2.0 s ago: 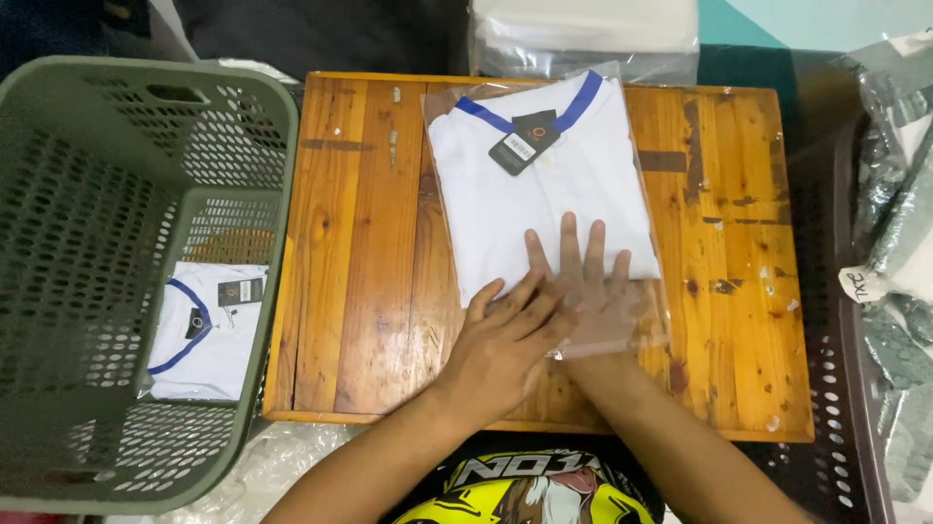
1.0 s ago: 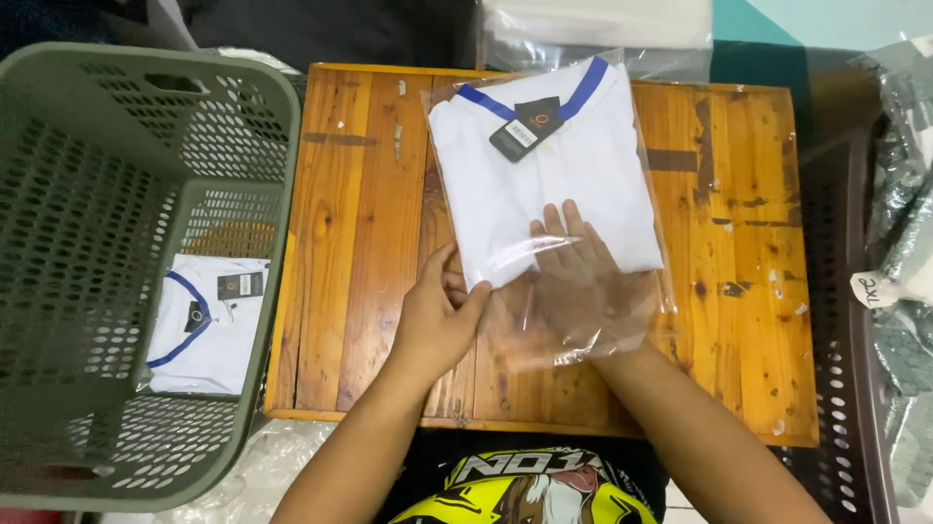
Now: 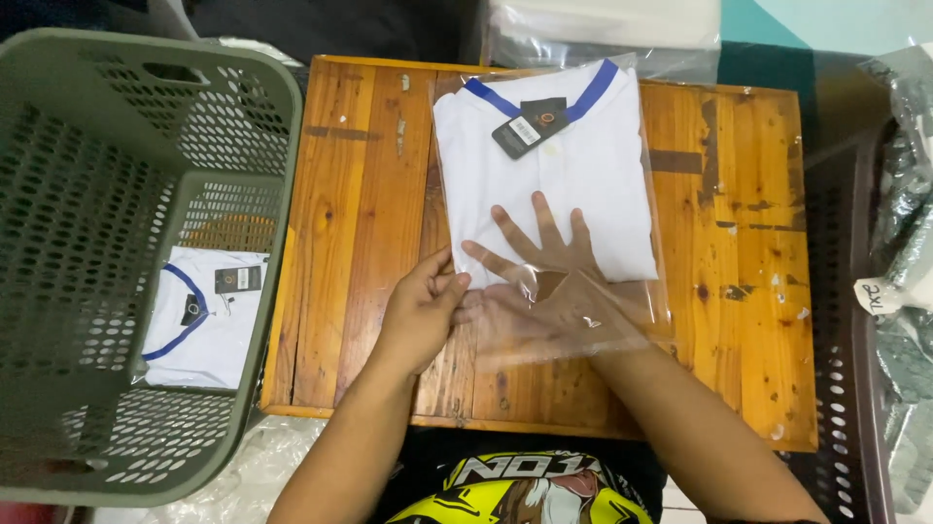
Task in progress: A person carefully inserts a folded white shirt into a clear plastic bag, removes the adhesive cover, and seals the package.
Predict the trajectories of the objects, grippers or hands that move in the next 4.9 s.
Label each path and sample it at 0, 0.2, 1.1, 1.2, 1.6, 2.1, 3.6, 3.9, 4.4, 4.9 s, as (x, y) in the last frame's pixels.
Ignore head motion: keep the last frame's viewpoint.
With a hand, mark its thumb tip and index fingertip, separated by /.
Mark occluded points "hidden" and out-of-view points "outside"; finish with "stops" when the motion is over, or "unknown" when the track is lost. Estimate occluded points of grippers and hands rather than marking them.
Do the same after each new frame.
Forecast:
folded white shirt with blue collar: (545, 175) (546, 173) (545, 167) (548, 163) (552, 164) (549, 165) (546, 215) (535, 246) stops
clear plastic bag: (551, 207) (553, 206) (553, 202) (556, 199) (559, 199) (557, 199) (569, 238) (567, 246) stops
left hand: (466, 274)/(458, 245) (467, 277)/(463, 250) (498, 308)/(461, 243) (501, 319)/(461, 243) (496, 320)/(464, 247) (505, 324)/(452, 239) (562, 240)/(574, 177) (555, 248)/(526, 199) (544, 252)/(511, 169) (543, 237)/(508, 173)
right hand: (487, 295)/(467, 244) (485, 281)/(468, 234) (547, 271)/(540, 219) (546, 282)/(540, 219) (543, 288)/(547, 213) (542, 297)/(566, 234) (543, 305)/(597, 226) (614, 311)/(606, 232) (540, 268)/(569, 201) (546, 268)/(574, 200)

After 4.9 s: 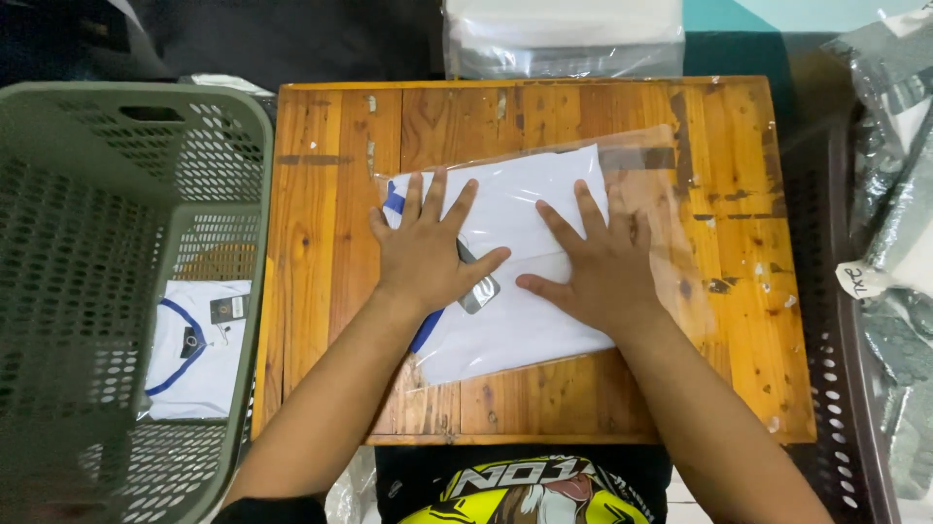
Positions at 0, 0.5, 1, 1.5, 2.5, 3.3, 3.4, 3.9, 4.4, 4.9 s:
folded white shirt with blue collar: (503, 262) (532, 300) (546, 308) (538, 318) (523, 312) (519, 315) (518, 315) (514, 315) (512, 316) (528, 316)
clear plastic bag: (539, 256) (547, 279) (552, 279) (540, 287) (527, 280) (522, 286) (521, 286) (517, 285) (515, 288) (530, 285)
left hand: (509, 251)/(472, 189) (496, 200)/(468, 189) (473, 228)/(464, 225) (453, 154)/(448, 143) (465, 135)/(464, 125) (457, 135)/(452, 124) (454, 134)/(449, 124) (459, 138)/(458, 127) (465, 138)/(467, 129) (452, 135)/(457, 129)
right hand: (520, 279)/(543, 208) (663, 267)/(720, 237) (660, 210)/(697, 165) (592, 162)/(602, 134) (491, 107)/(479, 108) (469, 148)/(466, 133) (464, 143)/(461, 130) (466, 141)/(473, 135) (476, 136)/(481, 137) (624, 55)/(630, 59)

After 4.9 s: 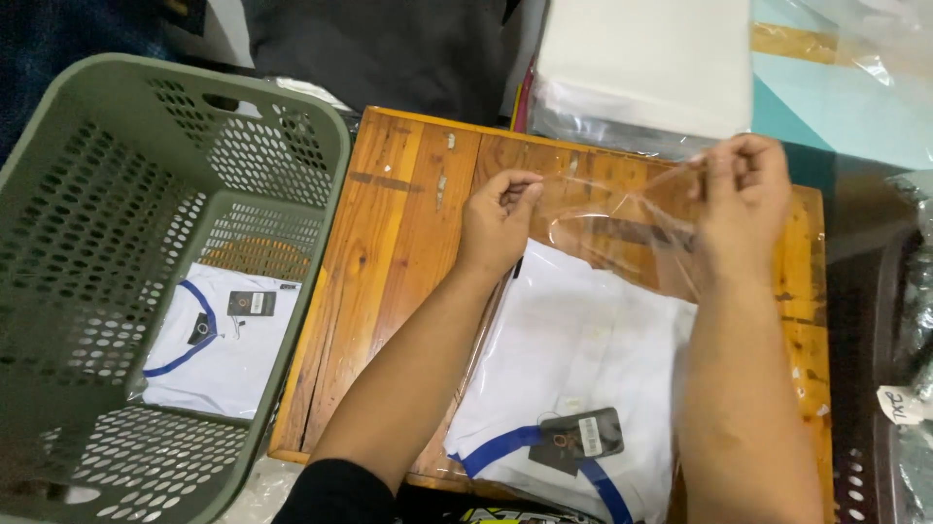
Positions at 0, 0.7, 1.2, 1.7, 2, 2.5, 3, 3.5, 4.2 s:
folded white shirt with blue collar: (576, 376) (572, 362) (577, 361) (585, 367) (578, 359) (577, 354) (574, 359) (658, 232) (589, 271)
clear plastic bag: (583, 345) (577, 334) (581, 328) (589, 333) (585, 325) (586, 325) (581, 331) (670, 212) (588, 303)
thin adhesive cover strip: (641, 189) (878, 266) hidden hidden hidden hidden hidden hidden hidden
left hand: (535, 187)/(540, 183) (499, 176)/(504, 175) (512, 216)/(496, 217) (526, 267)/(491, 271) (526, 256)/(503, 254) (532, 267)/(521, 231) (514, 297)/(507, 232) (566, 226)/(560, 166) (454, 366)/(496, 337)
right hand: (717, 150)/(722, 155) outside (818, 323)/(826, 305) (763, 293)/(806, 269) (735, 298)/(773, 274) (669, 314)/(678, 296) (661, 353)/(686, 288) (749, 281)/(806, 228) (704, 385)/(668, 349)

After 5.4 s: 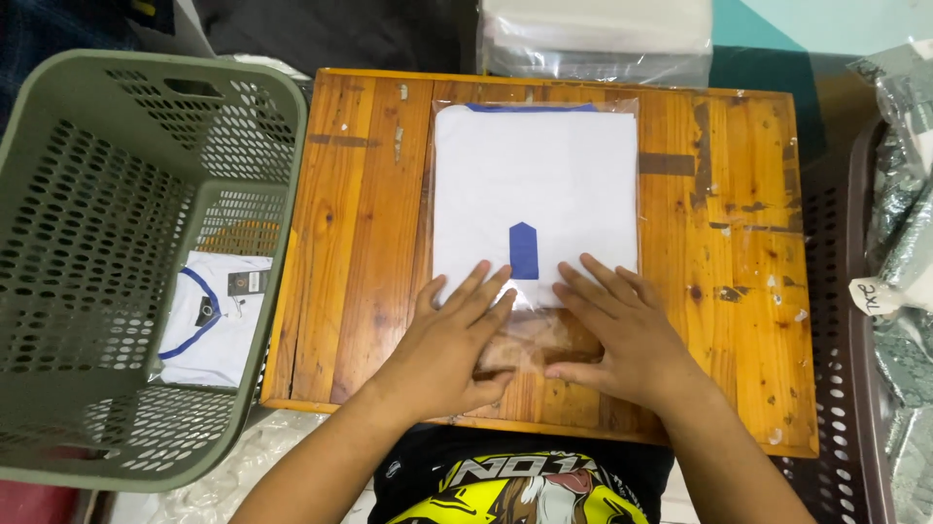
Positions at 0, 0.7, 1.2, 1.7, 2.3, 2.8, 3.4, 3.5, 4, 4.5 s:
left hand: (509, 385)/(514, 296) (484, 372)/(485, 372) (481, 385)/(504, 343) (497, 375)/(489, 348) (466, 363)/(501, 313) (496, 315)/(495, 292) (465, 335)/(479, 276) (465, 339)/(481, 277) (471, 324)/(485, 269) (527, 332)/(511, 265)
right hand: (546, 374)/(553, 296) (545, 387)/(558, 372) (526, 382)/(543, 367) (543, 357)/(567, 333) (547, 369)/(556, 313) (566, 313)/(565, 273) (524, 315)/(493, 268) (525, 313)/(495, 267) (527, 292)/(513, 240) (547, 356)/(541, 285)

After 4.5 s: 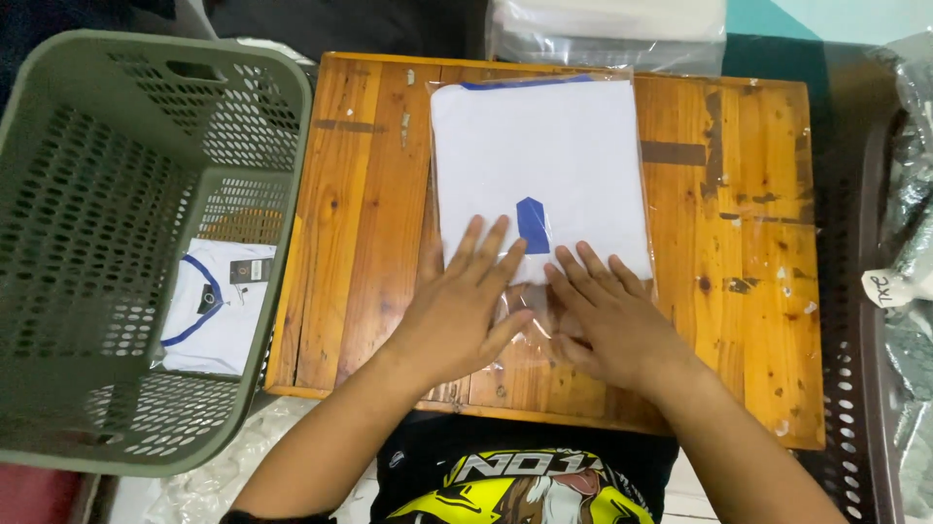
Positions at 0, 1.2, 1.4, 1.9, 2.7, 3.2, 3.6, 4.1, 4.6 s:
folded white shirt with blue collar: (539, 182) (540, 180) (540, 179) (534, 186) (533, 191) (537, 204) (536, 203) (532, 205) (535, 216)
left hand: (535, 319)/(519, 252) (446, 317)/(460, 311) (435, 311)/(448, 308) (426, 308)/(440, 296) (425, 311)/(436, 301) (422, 275)/(433, 287) (421, 268)/(430, 282) (421, 287)/(435, 294) (429, 293)/(434, 302)
right hand: (553, 345)/(547, 273) (656, 310)/(647, 308) (665, 316)/(660, 310) (636, 339)/(624, 297) (643, 332)/(625, 313) (661, 283)/(641, 286) (659, 275)/(637, 284) (669, 299)/(647, 310) (619, 342)/(630, 298)

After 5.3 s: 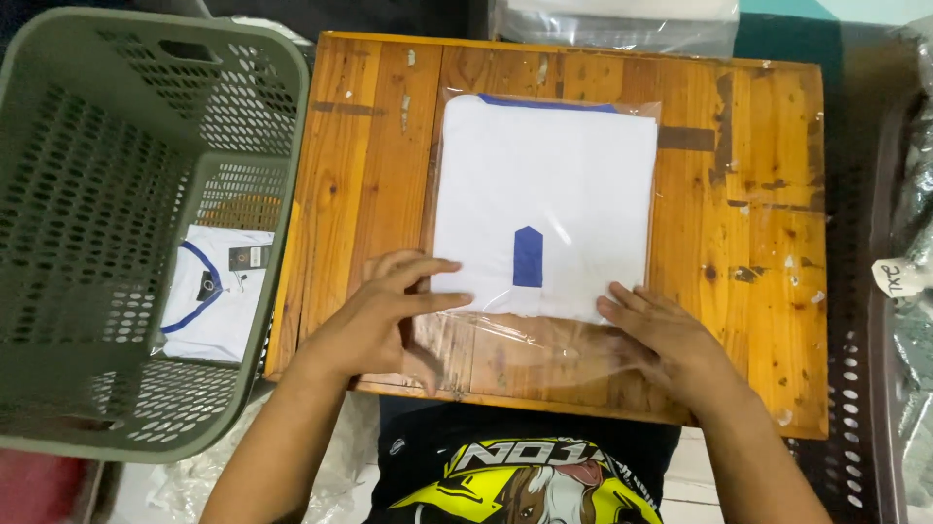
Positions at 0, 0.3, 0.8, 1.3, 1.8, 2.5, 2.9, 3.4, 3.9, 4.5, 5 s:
folded white shirt with blue collar: (544, 208) (541, 211) (540, 214) (537, 223) stops
left hand: (429, 401)/(462, 306) (454, 345)/(471, 322) (441, 310)/(459, 312) (434, 328)/(436, 328) (431, 315)/(437, 316) (431, 296)/(437, 309) (426, 287)/(435, 306) (422, 291)/(426, 300) (422, 297)/(419, 285) (424, 294)/(422, 291) (420, 292)/(423, 281)
right hand: (617, 343)/(601, 318) (610, 346)/(592, 318) (614, 340)/(598, 320) (621, 337)/(615, 326) (628, 331)/(618, 322) (644, 308)/(634, 313) (646, 292)/(634, 309) (643, 295)/(633, 306) (638, 298)/(637, 308) (633, 297)/(652, 299) (630, 303)/(633, 288)

